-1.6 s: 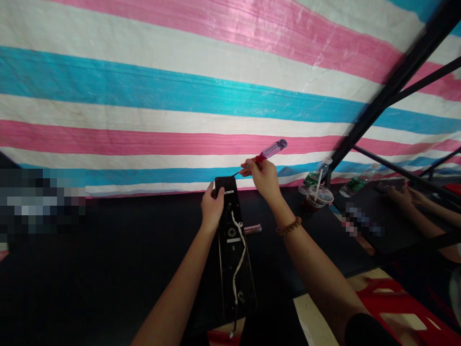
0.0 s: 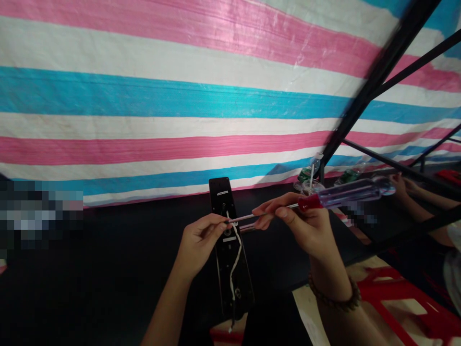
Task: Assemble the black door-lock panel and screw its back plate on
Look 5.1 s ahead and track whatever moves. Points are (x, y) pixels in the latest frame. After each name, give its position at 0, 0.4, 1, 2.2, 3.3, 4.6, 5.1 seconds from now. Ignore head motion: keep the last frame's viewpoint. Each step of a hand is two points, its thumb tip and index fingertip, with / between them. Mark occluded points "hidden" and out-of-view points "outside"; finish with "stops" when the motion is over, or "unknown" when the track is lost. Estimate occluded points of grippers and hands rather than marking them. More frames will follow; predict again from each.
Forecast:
screwdriver with purple and red handle: (310, 203) (295, 191) (288, 192) (277, 165) (248, 156) (238, 155) (249, 160)
left hand: (227, 224)/(229, 224) (224, 220)/(229, 219) (229, 225)/(234, 223) (206, 202)/(202, 195) (214, 187)/(210, 179) stops
right hand: (276, 207)/(267, 211) (271, 194)/(263, 200) (269, 198)/(261, 206) (263, 164)/(254, 173) (236, 158)/(235, 166) (224, 160)/(228, 164) (235, 163)/(238, 168)

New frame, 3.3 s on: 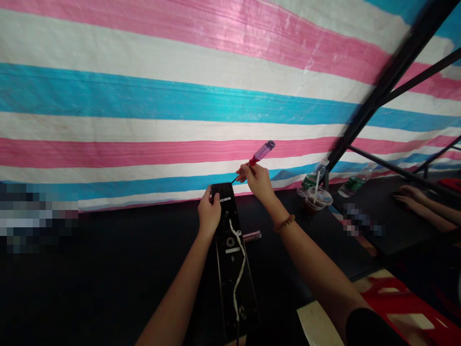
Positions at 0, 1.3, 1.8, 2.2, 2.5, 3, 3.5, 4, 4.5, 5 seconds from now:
screwdriver with purple and red handle: (254, 161) (243, 160) (255, 166) (254, 171) (257, 170) (254, 171) (249, 165) (242, 163) stops
right hand: (241, 164)/(240, 172) (229, 165)/(232, 170) (241, 169)/(243, 174) (240, 173)/(241, 178) (243, 173)/(242, 177) (240, 173)/(240, 178) (236, 170)/(235, 173) (232, 170)/(230, 174) (229, 171)/(231, 169) (230, 171)/(232, 171)

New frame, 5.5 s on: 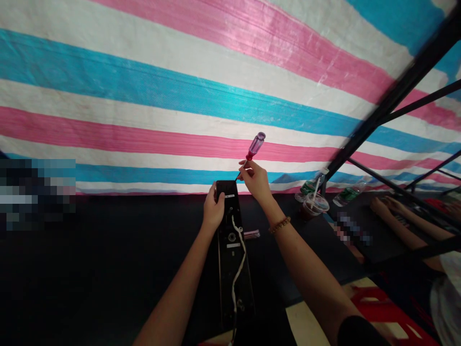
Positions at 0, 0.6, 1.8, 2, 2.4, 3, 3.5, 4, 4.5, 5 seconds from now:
screwdriver with purple and red handle: (249, 158) (314, 256) hidden hidden hidden (294, 276) (259, 249) (238, 211) (240, 214) (244, 213)
left hand: (222, 193)/(216, 181) (175, 252)/(180, 245) (206, 321)/(197, 319) (209, 322)/(202, 318) unknown
right hand: (240, 169)/(240, 167) (287, 245)/(283, 248) unknown

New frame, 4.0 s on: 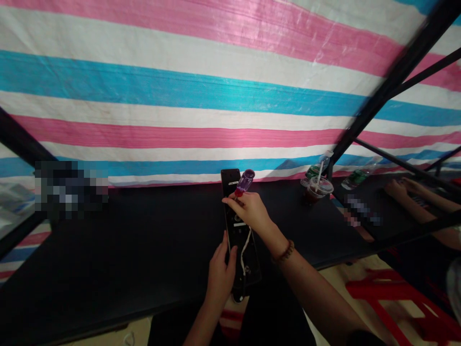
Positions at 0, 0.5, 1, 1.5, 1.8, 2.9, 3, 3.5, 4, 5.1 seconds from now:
screwdriver with purple and red handle: (240, 192) (241, 195) (245, 194) (245, 203) (245, 201) (250, 201) (246, 203) (296, 221) (275, 216) (270, 218)
left hand: (235, 247)/(228, 230) (235, 247)/(228, 231) (214, 239)/(209, 226) (89, 178)/(73, 174) (152, 188)/(154, 187) (232, 215)/(232, 212) (232, 215)/(232, 213) (230, 220)/(232, 213) (225, 226)/(230, 215) (231, 230)/(226, 214)
right hand: (223, 201)/(228, 208) (223, 202)/(228, 207) (228, 202)/(231, 200) (230, 205)/(231, 208) (235, 207)/(232, 207) (233, 208)/(233, 208) (233, 210)/(232, 208) (273, 212)/(274, 216) (274, 225)/(276, 225) (272, 227)/(272, 227)

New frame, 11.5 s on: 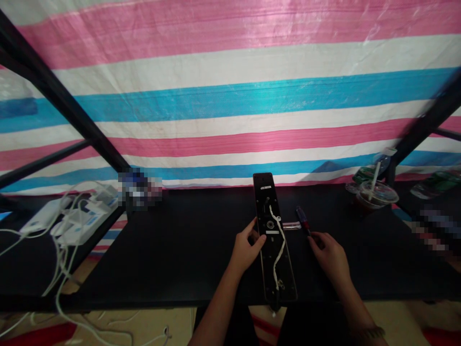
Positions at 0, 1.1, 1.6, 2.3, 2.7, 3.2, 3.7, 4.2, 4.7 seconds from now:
screwdriver with purple and red handle: (305, 226) (305, 226) (305, 226) (305, 226) (305, 226) (306, 225) (329, 222) (282, 205) (266, 208)
right hand: (310, 237)/(309, 236) (310, 237)/(310, 236) (310, 237)/(310, 236) (310, 236)/(310, 236) (309, 235)/(310, 236) (308, 235)/(310, 238) (321, 232)/(319, 235) (275, 211)/(269, 211) (261, 215)/(257, 218)

